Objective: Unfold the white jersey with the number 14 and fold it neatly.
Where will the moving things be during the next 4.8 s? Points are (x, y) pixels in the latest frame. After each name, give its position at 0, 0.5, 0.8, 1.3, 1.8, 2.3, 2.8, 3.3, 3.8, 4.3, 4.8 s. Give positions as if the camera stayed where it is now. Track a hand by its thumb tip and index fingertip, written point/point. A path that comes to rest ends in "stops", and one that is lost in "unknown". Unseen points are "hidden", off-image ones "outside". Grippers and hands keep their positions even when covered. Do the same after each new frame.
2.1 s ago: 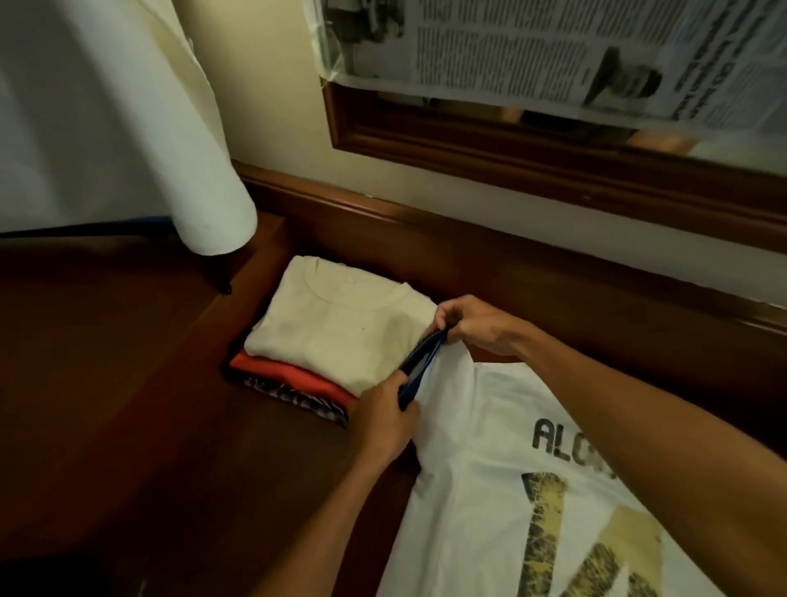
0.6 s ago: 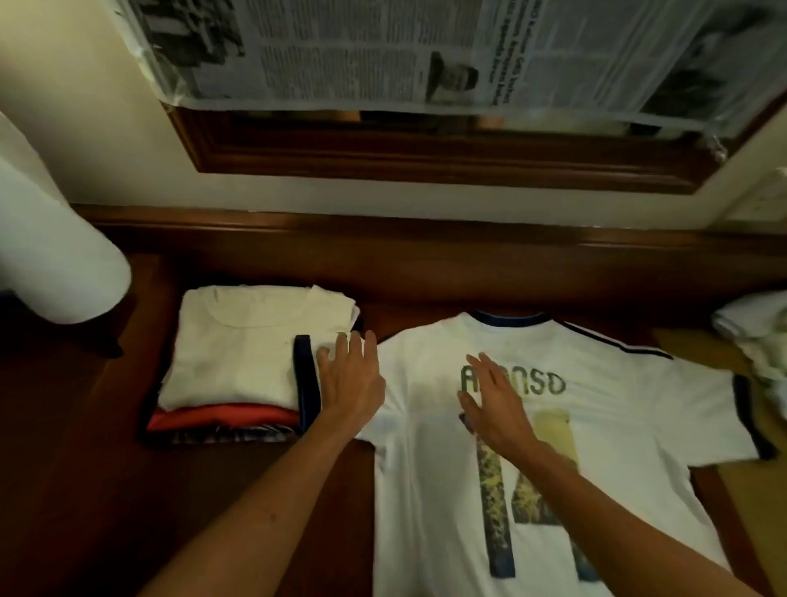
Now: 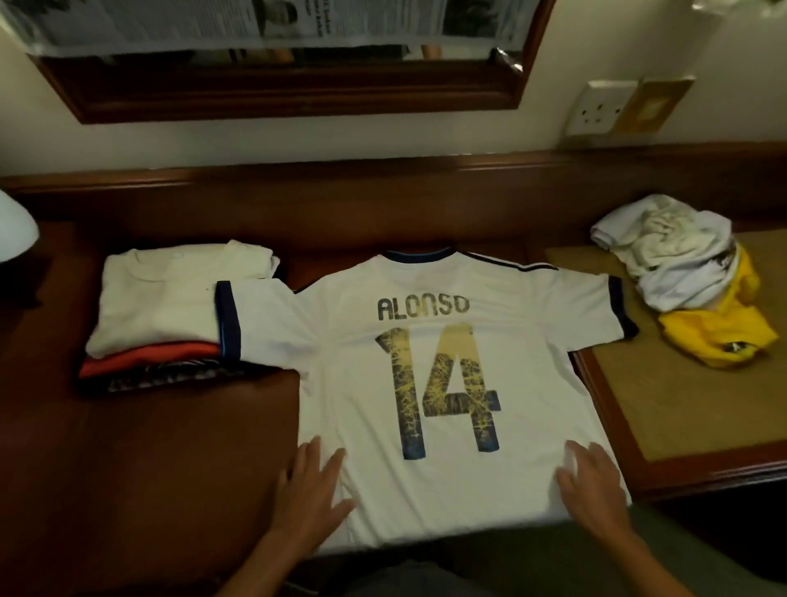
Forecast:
white number 14 jersey with navy trim: (437, 394) (434, 393) (436, 392) (436, 392) (431, 382) (426, 387) (466, 398) (479, 396) (482, 393) (479, 398) (486, 408)
left hand: (354, 493)/(341, 442) (356, 498)/(339, 447) (332, 455)/(328, 416) (291, 378)/(319, 367) (296, 361)/(309, 362) (316, 337)/(317, 337) (408, 334)/(397, 317) (416, 386)/(417, 355) (404, 514)/(390, 529) (403, 525)/(391, 526) (396, 526)/(397, 482)
right hand: (560, 468)/(572, 445) (565, 479)/(577, 447) (526, 491)/(539, 462) (361, 560)/(380, 539) (330, 573)/(336, 566) outside/(362, 584) (458, 576)/(440, 567) (507, 546)/(502, 544) (479, 499)/(483, 504) (498, 533)/(496, 533) (486, 498)/(488, 481)

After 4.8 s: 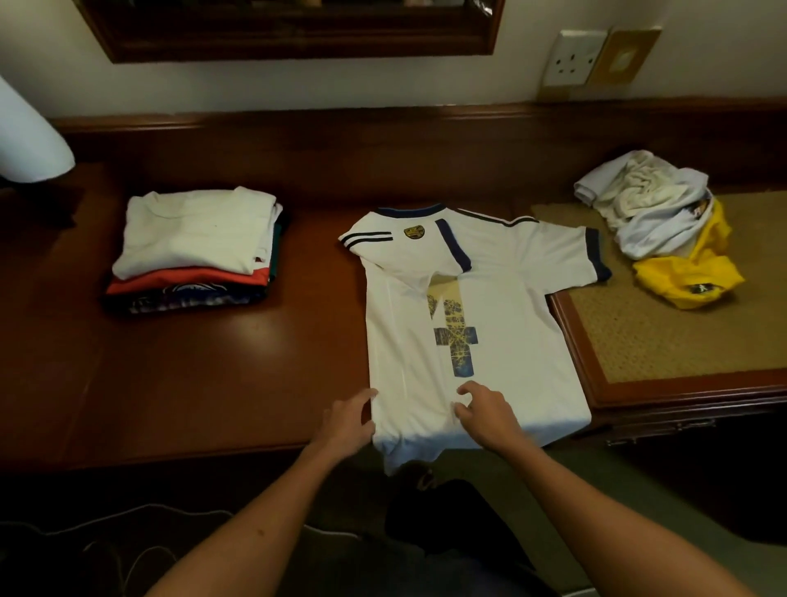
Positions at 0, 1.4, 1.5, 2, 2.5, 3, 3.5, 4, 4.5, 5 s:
white number 14 jersey with navy trim: (457, 326) (451, 277) (454, 277) (460, 291) (459, 281) (462, 274) (454, 268) (457, 279) (457, 312) (452, 321)
left hand: (373, 422)/(376, 389) (355, 236)/(357, 231) (360, 241)/(360, 238) (365, 225)/(360, 226) (444, 211)/(428, 225) (398, 219)/(403, 232) (372, 225)/(371, 215) (389, 261)/(388, 237) (397, 410)/(381, 369) (387, 408)/(377, 346)
right hand: (453, 401)/(458, 391) (432, 221)/(435, 220) (442, 216)/(450, 215) (464, 223)/(477, 225) (456, 259)/(461, 257) (404, 301)/(397, 259) (384, 277)/(381, 266) (416, 291)/(422, 263) (438, 399)/(436, 366) (440, 393)/(443, 340)

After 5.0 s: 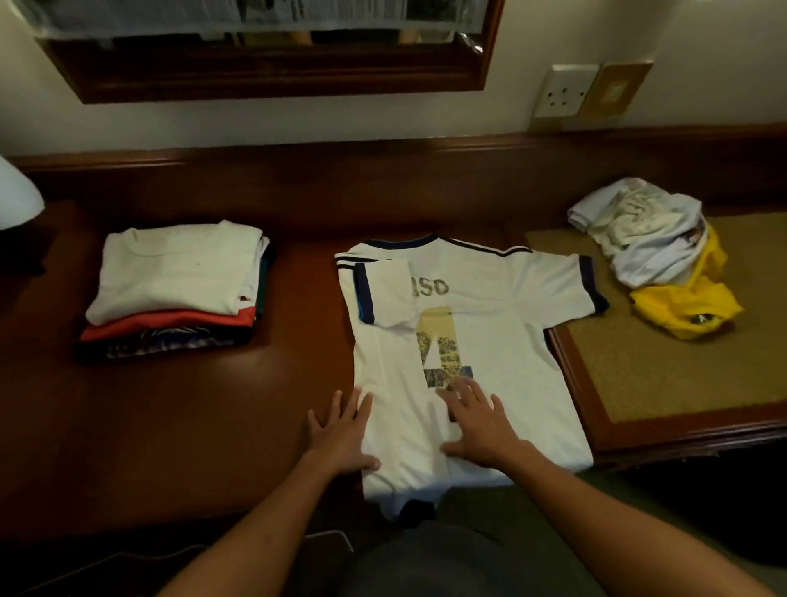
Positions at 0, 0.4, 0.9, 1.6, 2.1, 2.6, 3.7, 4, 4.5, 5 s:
white number 14 jersey with navy trim: (449, 363) (458, 374) (476, 353) (468, 350) (463, 352) (438, 367) (429, 362) (436, 369) (445, 370) (439, 364)
left hand: (382, 460)/(370, 390) (445, 409)/(452, 361) (579, 344)/(571, 317) (577, 332)/(559, 320) (531, 286)/(530, 288) (436, 294)/(439, 292) (476, 504)/(476, 517) (462, 517)/(466, 533) (460, 469)/(463, 476) (435, 321)/(431, 307)
right hand: (437, 443)/(440, 383) (537, 493)/(562, 461) (569, 478)/(600, 472) (570, 461)/(585, 473) (576, 471)/(573, 477) (478, 489)/(477, 487) (512, 452)/(518, 456) (506, 455)/(519, 440) (517, 418)/(524, 404) (505, 342)/(512, 328)

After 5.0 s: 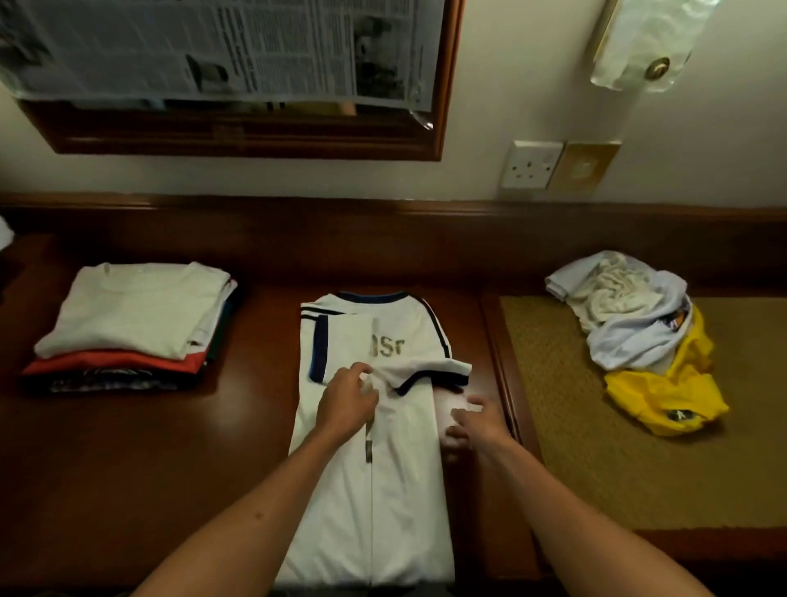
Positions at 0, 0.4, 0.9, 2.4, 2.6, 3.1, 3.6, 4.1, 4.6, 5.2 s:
white number 14 jersey with navy trim: (371, 437) (372, 418) (368, 396) (368, 411) (369, 410) (369, 405) (365, 435) (365, 435) (367, 451) (358, 539)
left hand: (374, 388)/(374, 372) (374, 358)/(381, 351) (324, 324)/(338, 338) (358, 326)/(363, 313) (360, 330)/(365, 325) (359, 327)/(354, 305) (330, 465)/(335, 442) outside outside/(326, 593) outside
right hand: (454, 416)/(465, 401) (439, 339)/(440, 345) (368, 309)/(368, 310) (395, 347)/(397, 355) (402, 375)/(404, 350) (408, 372)/(414, 347) (428, 500)/(432, 461) outside outside/(405, 579) outside

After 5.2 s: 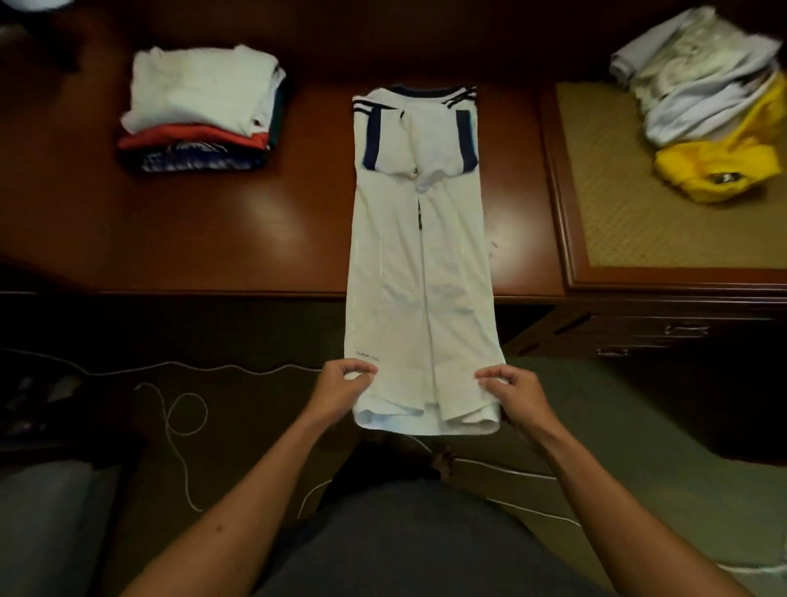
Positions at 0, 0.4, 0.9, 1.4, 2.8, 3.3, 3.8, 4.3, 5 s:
white number 14 jersey with navy trim: (421, 252) (420, 216) (417, 190) (417, 187) (423, 148) (416, 146) (428, 138) (416, 129) (426, 194)
left hand: (371, 377)/(379, 372) (369, 300)/(369, 301) (362, 210)/(362, 214) (357, 208)/(355, 197) (350, 79)/(358, 74) (353, 119)/(334, 113) (363, 176)/(369, 168) (343, 168)/(349, 163) (348, 156)/(341, 161)
right hand: (481, 386)/(474, 382) (487, 294)/(480, 296) (471, 205)/(470, 214) (469, 219)/(475, 214) (491, 63)/(489, 77) (418, 87)/(417, 82) (352, 143)/(364, 144) (371, 100)/(362, 89) (492, 176)/(498, 169)

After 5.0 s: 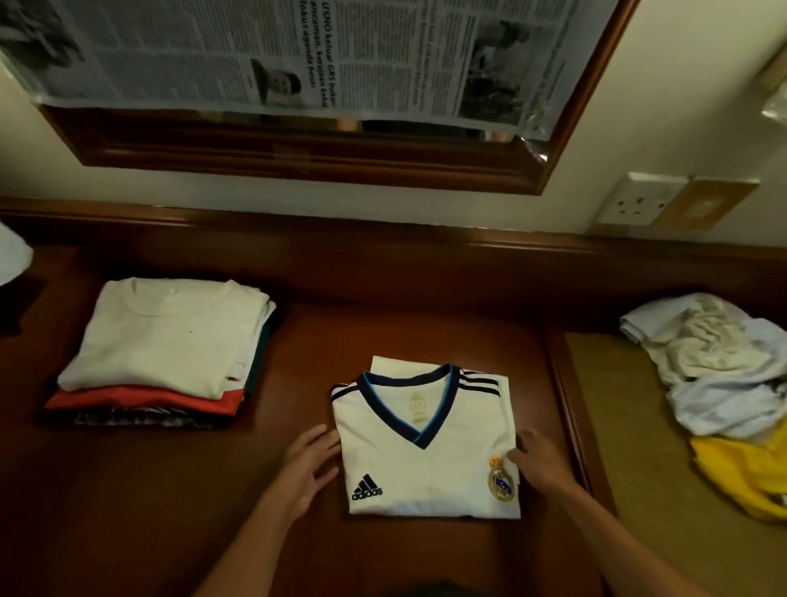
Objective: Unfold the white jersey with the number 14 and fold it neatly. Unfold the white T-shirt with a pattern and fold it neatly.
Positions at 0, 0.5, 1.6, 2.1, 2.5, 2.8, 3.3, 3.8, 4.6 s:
white number 14 jersey with navy trim: (427, 449) (429, 447) (439, 445) (336, 520) (162, 541) (92, 533) (96, 531) (72, 537) hidden
left hand: (339, 437)/(330, 428) (359, 401)/(355, 403) (370, 428)/(356, 407) (245, 531)/(233, 501) (57, 549)/(68, 484) outside/(20, 471) (59, 521)/(62, 473) (192, 500)/(206, 477) (643, 382)/(634, 362)
right hand: (509, 456)/(514, 440) (499, 406)/(509, 394) (496, 447)/(516, 415) (392, 507)/(405, 463) (230, 523)/(260, 476) (155, 533)/(194, 480) (166, 530)/(203, 476) (293, 508)/(319, 454) (737, 422)/(752, 403)

